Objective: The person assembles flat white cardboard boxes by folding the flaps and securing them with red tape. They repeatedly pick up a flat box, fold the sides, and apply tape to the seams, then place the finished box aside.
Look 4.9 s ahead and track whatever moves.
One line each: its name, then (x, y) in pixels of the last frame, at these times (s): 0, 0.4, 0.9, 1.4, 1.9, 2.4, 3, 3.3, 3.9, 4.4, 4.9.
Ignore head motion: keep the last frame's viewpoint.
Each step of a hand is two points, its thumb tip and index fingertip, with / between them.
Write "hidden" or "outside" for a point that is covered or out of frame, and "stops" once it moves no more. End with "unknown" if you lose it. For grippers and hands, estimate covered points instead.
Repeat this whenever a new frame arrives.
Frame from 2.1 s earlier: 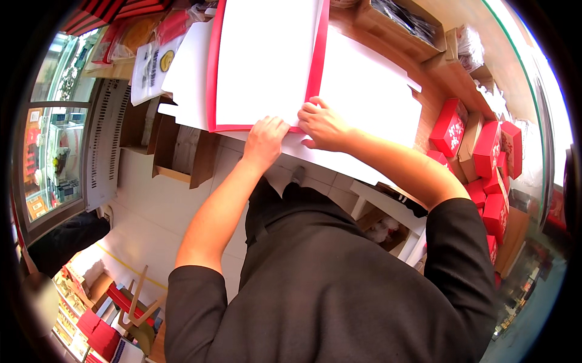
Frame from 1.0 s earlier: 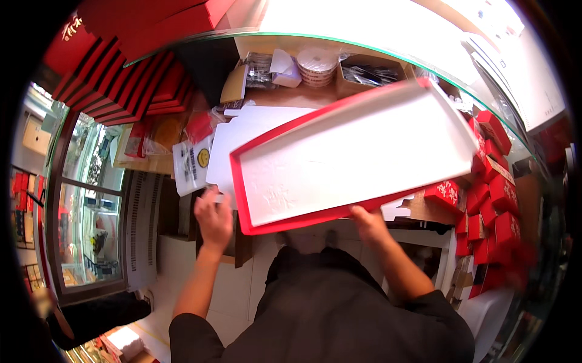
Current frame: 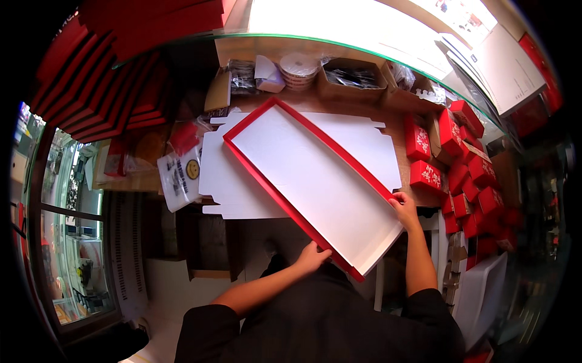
red and white cardboard box tray: (312, 181) (291, 137) (278, 141) (274, 145) (275, 144) (274, 144) (275, 149) (278, 141) (280, 132) (275, 135) (277, 139)
left hand: (329, 249)/(326, 242) (261, 194)/(258, 190) (249, 193)/(241, 195) (246, 205)/(239, 211) (246, 210)/(241, 211) (239, 226)/(247, 213) (238, 224)/(245, 216) (238, 216)/(239, 208) (233, 203)/(237, 201) (246, 212)/(250, 206) (251, 220)/(253, 214)
right hand: (389, 199)/(391, 196) (343, 178)/(344, 176) (323, 185)/(331, 188) (320, 190)/(325, 196) (322, 193)/(325, 182) (332, 201)/(323, 197) (334, 208)/(326, 204) (333, 195)/(329, 193) (334, 180)/(330, 178) (323, 195)/(320, 194) (330, 203)/(326, 198)

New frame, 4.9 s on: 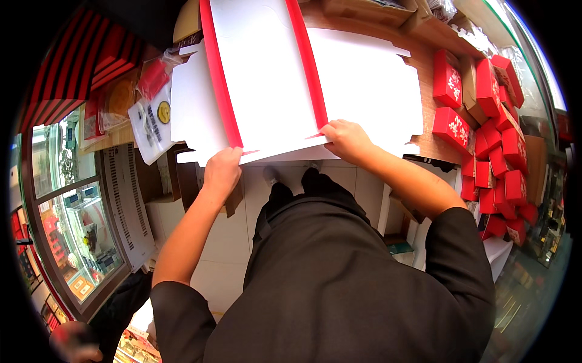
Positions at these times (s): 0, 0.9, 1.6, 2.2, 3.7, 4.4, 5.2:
red and white cardboard box tray: (264, 62) (264, 67) (262, 55) (262, 49) (276, 56) (278, 56) (265, 50)
left hand: (234, 163)/(236, 155) (247, 159)/(247, 160) (244, 158)/(248, 156) (249, 150)/(253, 143) (283, 152)/(275, 149) (259, 149)/(265, 144) (251, 148)/(250, 143)
right hand: (331, 142)/(327, 136) (320, 143)/(320, 142) (331, 136)/(325, 139) (322, 133)/(315, 133) (310, 143)/(306, 141) (300, 145)/(296, 144) (311, 138)/(306, 135)

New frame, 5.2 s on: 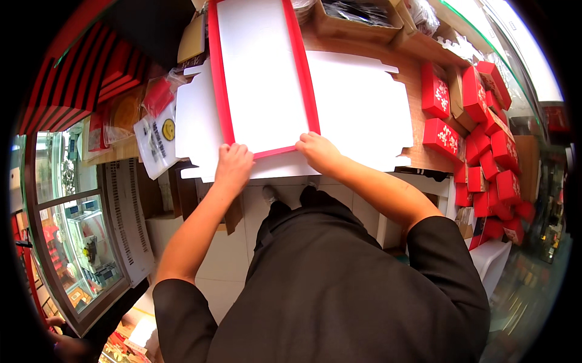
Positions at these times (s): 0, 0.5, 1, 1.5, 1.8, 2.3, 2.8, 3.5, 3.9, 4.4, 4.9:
red and white cardboard box tray: (263, 73) (254, 71) (255, 78) (252, 72) (252, 68) (244, 100) (49, 126) hidden hidden hidden hidden
left hand: (251, 165)/(250, 161) (271, 160)/(275, 155) (270, 161)/(275, 156) (273, 161)/(275, 156) (212, 129)/(205, 129) (245, 200)/(244, 203) (176, 241)/(159, 237) unknown
right hand: (307, 155)/(302, 152) (293, 161)/(292, 158) (309, 155)/(298, 146) (292, 165)/(291, 150) (300, 120)/(308, 109) (316, 159)/(309, 153) (197, 160)/(185, 140) unknown

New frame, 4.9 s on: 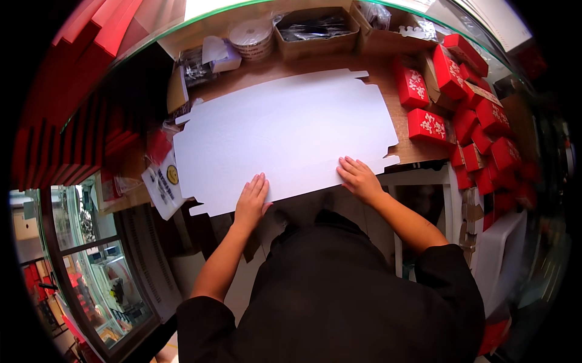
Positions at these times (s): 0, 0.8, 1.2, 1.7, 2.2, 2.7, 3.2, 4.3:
flat white box blank with red underside: (286, 136) (282, 135) (282, 131) (280, 131) (279, 132) (282, 133) (275, 133) (270, 130)
left hand: (270, 205)/(267, 181) (267, 193)/(266, 188) (264, 176)/(250, 175) (287, 177)/(282, 177) (231, 185)/(228, 193) (231, 189)/(227, 192) (223, 199)/(225, 191) (229, 186)/(226, 186)
right hand: (345, 186)/(340, 169) (351, 170)/(343, 167) (340, 156)/(348, 147) (291, 175)/(299, 175) (363, 151)/(368, 155) (373, 146)/(377, 150) (326, 160)/(329, 160) (265, 182)/(262, 180)

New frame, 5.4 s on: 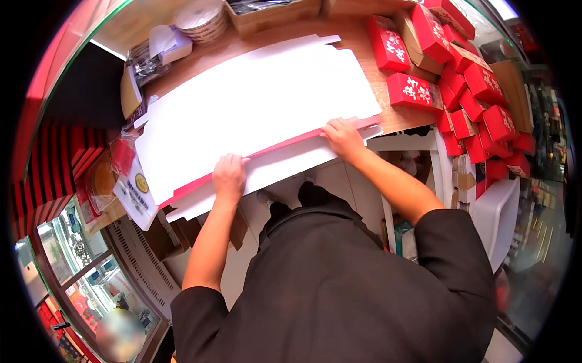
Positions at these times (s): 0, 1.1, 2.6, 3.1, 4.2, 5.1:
flat white box blank with red underside: (255, 107) (238, 114) (254, 107) (252, 108) (249, 111) (271, 91)
left hand: (247, 159)/(240, 162) (229, 174)/(218, 178) (210, 171)/(185, 155) (241, 158)/(219, 139) (201, 173)/(181, 159) (222, 166)/(223, 153)
right hand: (323, 137)/(327, 134) (272, 153)/(277, 151) (320, 135)/(331, 124) (320, 128)/(334, 98) (331, 112)/(352, 93) (409, 95)/(404, 93)

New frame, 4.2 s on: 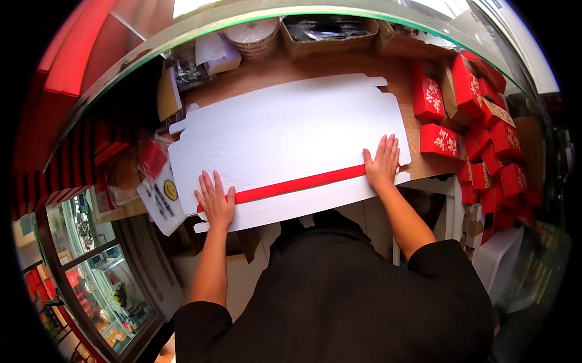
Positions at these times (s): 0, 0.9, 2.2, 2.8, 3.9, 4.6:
flat white box blank with red underside: (289, 138) (321, 128) (246, 138) (247, 137) (242, 130) (240, 124)
left hand: (232, 189)/(214, 171) (264, 194)/(269, 183) (274, 216)/(274, 214) (276, 217)/(274, 214) (271, 200)/(268, 206) (269, 208)/(263, 212)
right hand: (365, 150)/(387, 135) (439, 145)/(434, 143) (306, 187)/(306, 180) (299, 206)/(298, 201) (303, 179)/(309, 180) (299, 105)/(304, 104)

